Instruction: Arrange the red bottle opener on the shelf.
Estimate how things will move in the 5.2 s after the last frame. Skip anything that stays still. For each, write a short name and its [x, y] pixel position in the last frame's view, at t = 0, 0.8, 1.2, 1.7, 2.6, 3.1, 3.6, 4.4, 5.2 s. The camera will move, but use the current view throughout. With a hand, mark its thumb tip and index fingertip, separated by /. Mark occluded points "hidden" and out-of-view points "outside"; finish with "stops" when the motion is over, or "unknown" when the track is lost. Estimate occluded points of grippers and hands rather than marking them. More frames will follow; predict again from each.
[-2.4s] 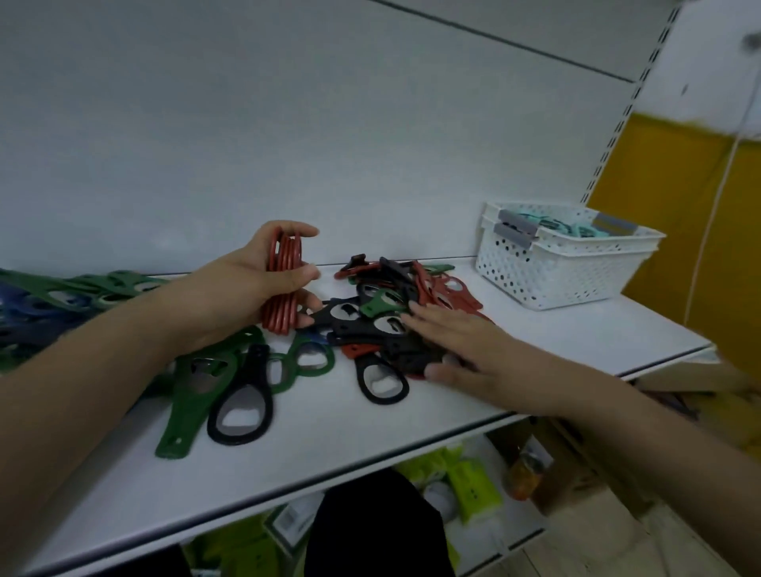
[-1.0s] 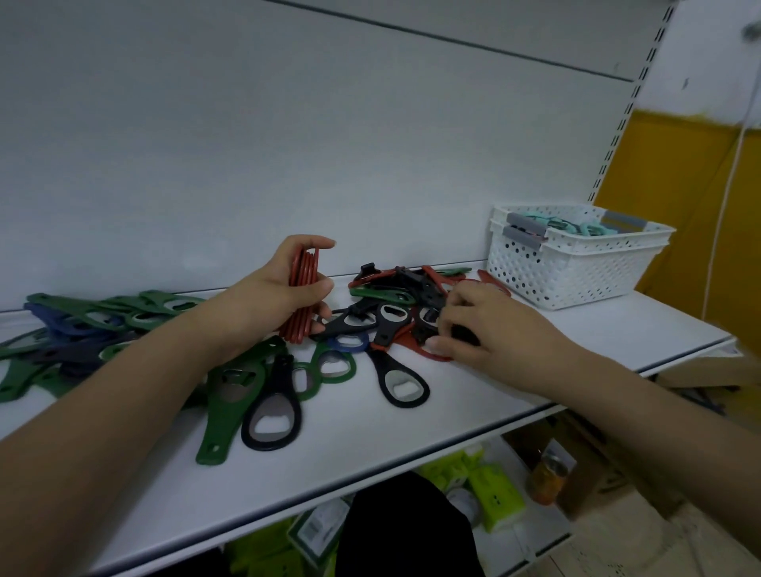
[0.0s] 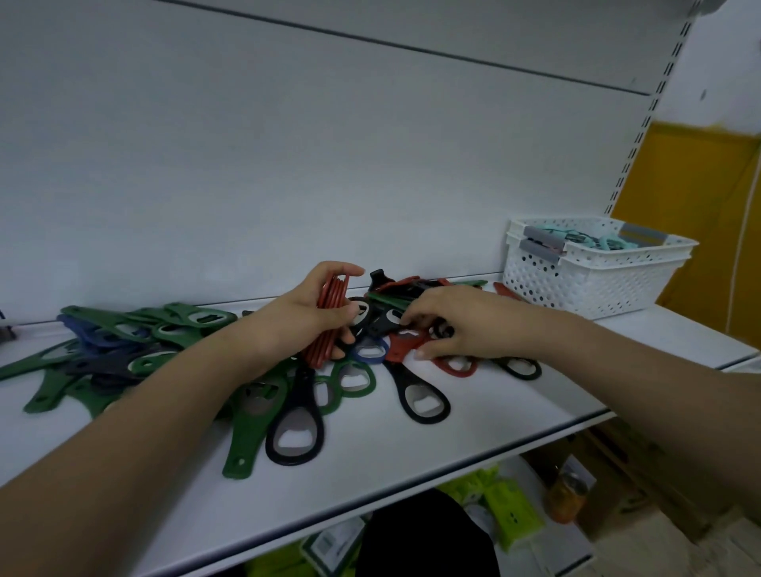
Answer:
stack of red bottle openers: [327, 319] [312, 310] [322, 318] [340, 333] [296, 296] outside outside outside outside
red bottle opener: hidden [398, 308] [380, 302] hidden hidden hidden hidden hidden hidden
red bottle opener: [438, 356] [438, 356] [438, 356] [457, 355] hidden hidden hidden hidden hidden
left hand: [360, 304]/[368, 272] [335, 297]/[346, 286] [352, 290]/[359, 301] [373, 334]/[387, 295] [312, 266]/[315, 247] [23, 239]/[58, 226] outside outside outside
right hand: [412, 354]/[398, 320] [419, 320]/[414, 297] [401, 291]/[389, 284] [420, 344]/[455, 339] [340, 284]/[333, 274] [175, 273]/[168, 281] outside outside outside

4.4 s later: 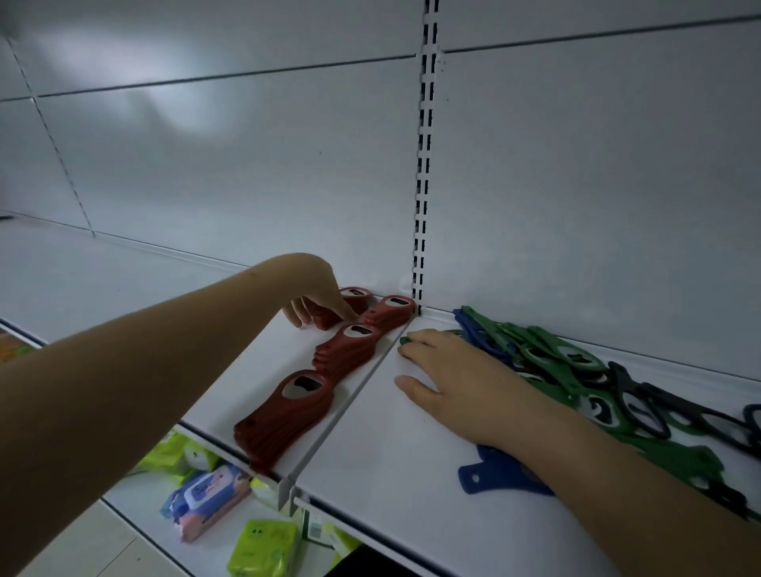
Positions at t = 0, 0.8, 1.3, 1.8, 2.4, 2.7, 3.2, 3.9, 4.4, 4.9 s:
stack of red bottle openers: [340, 306] [358, 305] [403, 311] hidden hidden hidden hidden hidden hidden hidden
left hand: [355, 321]/[325, 306] [366, 306]/[344, 310] [659, 370]/[652, 351] outside outside outside outside outside outside outside
right hand: [395, 373]/[396, 341] [395, 366]/[394, 338] outside/[735, 82] outside outside outside outside outside outside outside

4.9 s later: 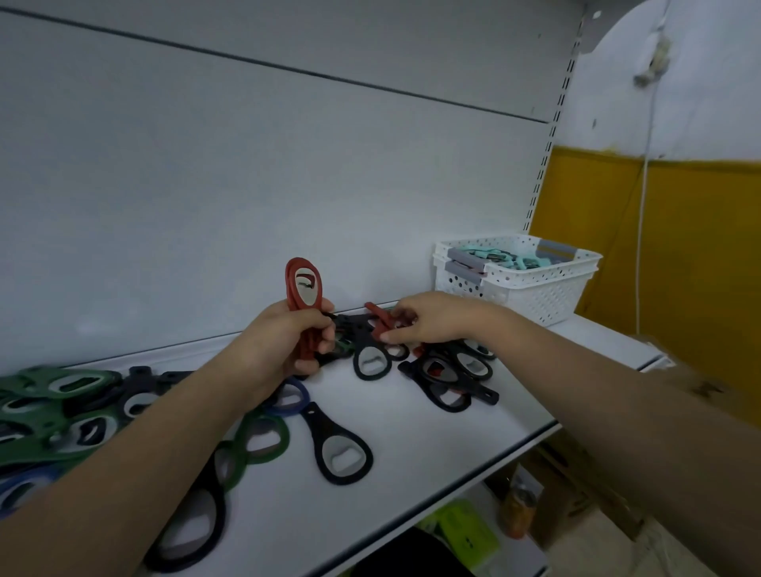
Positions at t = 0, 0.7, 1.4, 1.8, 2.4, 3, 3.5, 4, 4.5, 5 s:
stack of red bottle openers: [304, 303] [293, 294] [322, 295] [331, 319] [292, 299] [331, 324] [331, 314] [349, 354] [316, 334] [317, 323]
red bottle opener: [383, 319] [382, 278] [356, 341] [337, 361] [317, 396] [350, 328] hidden hidden hidden hidden
red bottle opener: hidden hidden hidden hidden hidden hidden [418, 340] [398, 352] [378, 364] [396, 357]
black bottle opener: [439, 388] [439, 388] [439, 388] [439, 388] [439, 388] [439, 388] [368, 362] [391, 399] stops
left hand: [327, 324]/[334, 311] [335, 291]/[333, 304] [353, 303]/[337, 287] [358, 384]/[325, 333] [329, 301]/[288, 332] [366, 346]/[355, 334] [363, 320]/[347, 332] [368, 389]/[368, 354] [319, 363]/[319, 356] [332, 347]/[324, 343]
right hand: [380, 340]/[393, 328] [382, 282]/[393, 300] [357, 325]/[344, 330] [337, 326]/[329, 328] [330, 359]/[332, 359] [372, 313]/[366, 287] [376, 367]/[386, 332] [385, 385]/[382, 358] [374, 377]/[384, 351] [415, 380]/[384, 343]

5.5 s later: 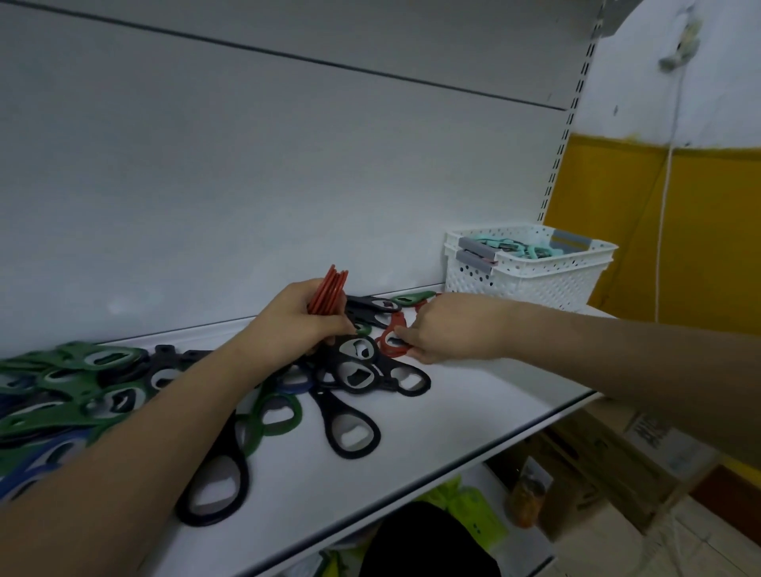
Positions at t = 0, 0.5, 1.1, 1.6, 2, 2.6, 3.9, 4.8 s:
stack of red bottle openers: [327, 297] [321, 295] [307, 294] [324, 293] [330, 304] [324, 303] [344, 303] [311, 291]
red bottle opener: [396, 337] [392, 341] [396, 334] [365, 271] hidden hidden hidden hidden
red bottle opener: [432, 311] [432, 311] [432, 311] [432, 311] [432, 311] [435, 317] [396, 285] hidden
left hand: [354, 325]/[344, 315] [348, 318]/[339, 314] [344, 295]/[345, 289] [349, 290]/[357, 291] [362, 306]/[360, 296] [355, 298]/[349, 284] [377, 322]/[375, 306] [345, 285]/[356, 279]
right hand: [405, 347]/[404, 331] [399, 358]/[387, 329] [409, 341]/[402, 326] [355, 264]/[369, 270] [403, 263]/[420, 280] [425, 311]/[456, 316] [400, 259]/[392, 268] [411, 278]/[414, 286]

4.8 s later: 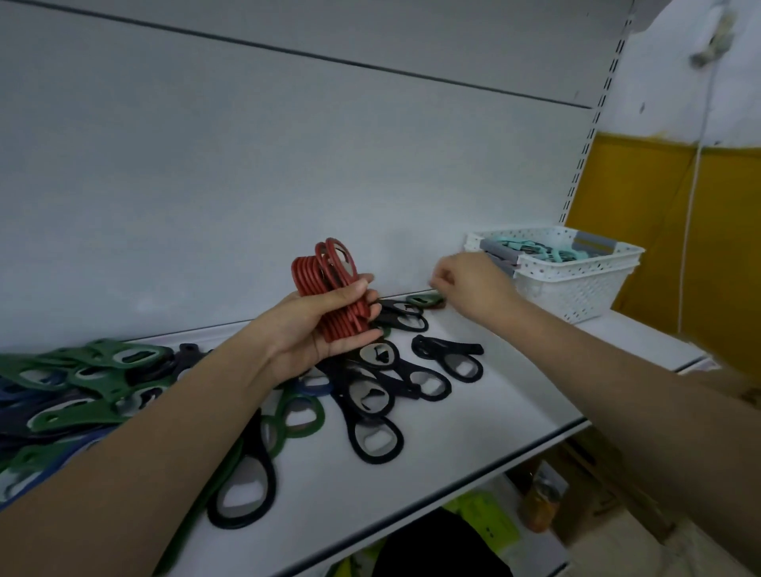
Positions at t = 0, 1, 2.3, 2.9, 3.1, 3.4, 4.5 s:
stack of red bottle openers: [333, 293] [336, 298] [185, 246] outside outside outside outside
left hand: [368, 287]/[377, 280] [372, 302]/[379, 290] [221, 263]/[237, 267] outside outside outside outside
right hand: [431, 279]/[434, 287] [443, 313]/[450, 316] [158, 160]/[161, 119] outside outside outside outside

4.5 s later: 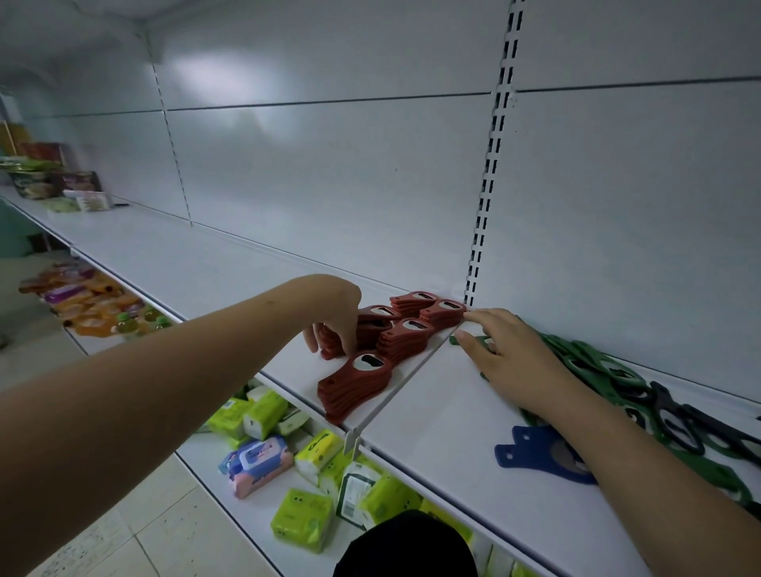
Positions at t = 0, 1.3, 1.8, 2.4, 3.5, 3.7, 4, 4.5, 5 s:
red bottle opener: hidden hidden hidden hidden [368, 322] [368, 322] [403, 310] [390, 275] [317, 355]
left hand: [351, 356]/[342, 335] [377, 330]/[364, 325] [372, 321]/[351, 313] [377, 319]/[352, 311] [357, 300]/[345, 298] [414, 292]/[398, 287] [412, 304]/[400, 290] [383, 286]/[372, 285] [310, 363]/[299, 366]
right hand: [459, 330]/[461, 311] [457, 335]/[459, 315] [458, 337]/[460, 316] [461, 338]/[462, 318] [458, 342]/[457, 323] [453, 348]/[451, 343] [454, 346]/[453, 340] [455, 346]/[452, 339] [454, 348]/[450, 333]

